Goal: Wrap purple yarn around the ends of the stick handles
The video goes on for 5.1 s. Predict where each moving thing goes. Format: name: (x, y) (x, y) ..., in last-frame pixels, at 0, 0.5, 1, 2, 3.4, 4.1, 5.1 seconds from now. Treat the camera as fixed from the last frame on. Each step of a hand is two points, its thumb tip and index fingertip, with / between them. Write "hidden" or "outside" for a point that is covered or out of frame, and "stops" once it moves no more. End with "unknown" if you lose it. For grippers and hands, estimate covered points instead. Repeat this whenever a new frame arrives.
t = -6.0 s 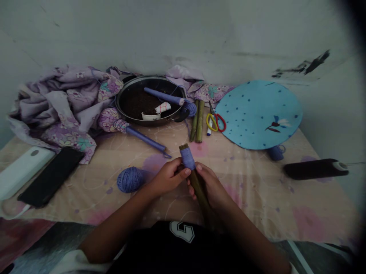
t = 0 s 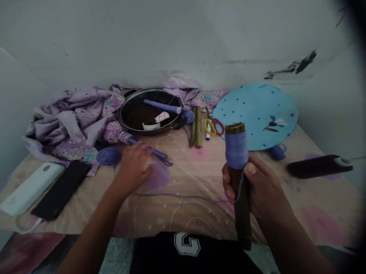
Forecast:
green stick with purple yarn-wrapped end: (240, 186) (214, 174) (203, 180) (202, 184) (198, 185) stops
left hand: (155, 165)/(155, 154) (210, 182)/(207, 182) (177, 167)/(180, 169) (194, 167)/(194, 166) (192, 169)/(193, 171) stops
right hand: (240, 165)/(232, 170) (219, 152)/(216, 157) (198, 158)/(199, 165) (196, 161)/(191, 173) (194, 166)/(189, 172) (194, 166)/(190, 182) (195, 166)/(189, 181)

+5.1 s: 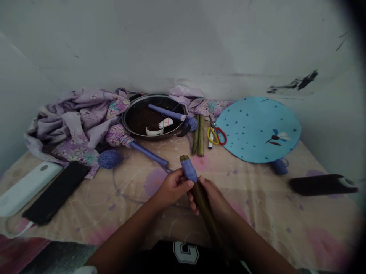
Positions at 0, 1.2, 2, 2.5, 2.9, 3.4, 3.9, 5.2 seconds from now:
green stick with purple yarn-wrapped end: (201, 201) (202, 202) (201, 203) (201, 204) (197, 201) (203, 201) (209, 198) (202, 204)
left hand: (196, 183)/(193, 181) (192, 184)/(193, 179) (190, 181)/(190, 179) (190, 180)/(189, 178) (190, 178)/(187, 176) (190, 179)/(189, 177) (192, 178)/(190, 176) (191, 179)/(193, 176)
right hand: (198, 177)/(192, 193) (196, 181)/(188, 190) (198, 181)/(187, 193) (198, 179)/(187, 189) (192, 193)/(194, 185) (201, 179)/(188, 189) (199, 182)/(194, 189) (198, 184)/(191, 189)

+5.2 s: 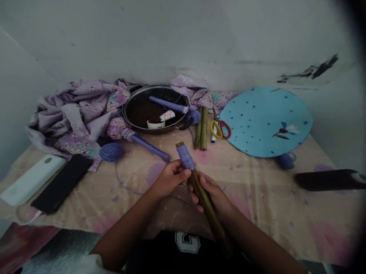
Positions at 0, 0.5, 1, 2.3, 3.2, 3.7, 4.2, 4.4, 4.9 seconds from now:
left hand: (193, 172)/(194, 169) (193, 172)/(194, 171) (200, 177)/(200, 173) (198, 175)/(195, 172) (200, 177)/(196, 171) (202, 182)/(200, 175) (200, 178)/(194, 173) (202, 181)/(201, 174) (202, 181)/(202, 177)
right hand: (199, 177)/(192, 182) (200, 180)/(191, 179) (199, 177)/(194, 180) (201, 175)/(200, 170) (201, 177)/(198, 175) (204, 181)/(195, 181) stops

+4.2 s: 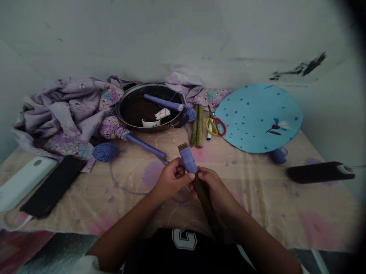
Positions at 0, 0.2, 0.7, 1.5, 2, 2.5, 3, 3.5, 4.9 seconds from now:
left hand: (196, 175)/(189, 170) (197, 177)/(197, 171) (198, 178)/(197, 174) (196, 174)/(193, 172) (193, 171)/(191, 168) (192, 175)/(191, 170) (190, 174)/(186, 169) (191, 174)/(185, 170) (193, 173)/(195, 173)
right hand: (196, 176)/(192, 180) (200, 171)/(192, 181) (200, 176)/(193, 180) (198, 172)/(191, 177) (195, 171)/(194, 170) (198, 168)/(188, 170) (196, 173)/(188, 179) (193, 180)/(191, 179) (197, 171)/(190, 176)

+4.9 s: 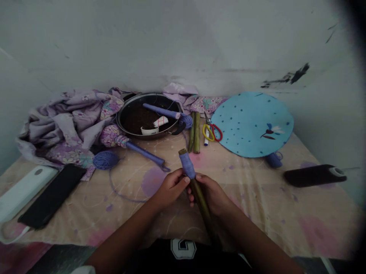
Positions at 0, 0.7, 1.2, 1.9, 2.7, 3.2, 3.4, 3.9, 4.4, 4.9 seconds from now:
green stick with purple yarn-wrapped end: (199, 196) (197, 183) (198, 186) (203, 192) (195, 181) (195, 182) (194, 183) (193, 184) stops
left hand: (190, 179)/(193, 179) (190, 168)/(190, 172) (188, 170)/(189, 173) (190, 173)/(189, 173) (188, 170)/(186, 170) (187, 170)/(186, 168) (186, 171)/(185, 170) (184, 168)/(184, 168) (184, 167)/(183, 167) (184, 168)/(186, 169)
right hand: (195, 176)/(188, 182) (191, 168)/(188, 173) (190, 171)/(187, 175) (192, 170)/(189, 174) (191, 166)/(186, 172) (191, 170)/(186, 173) (190, 168)/(184, 174) (189, 170)/(183, 175) stops

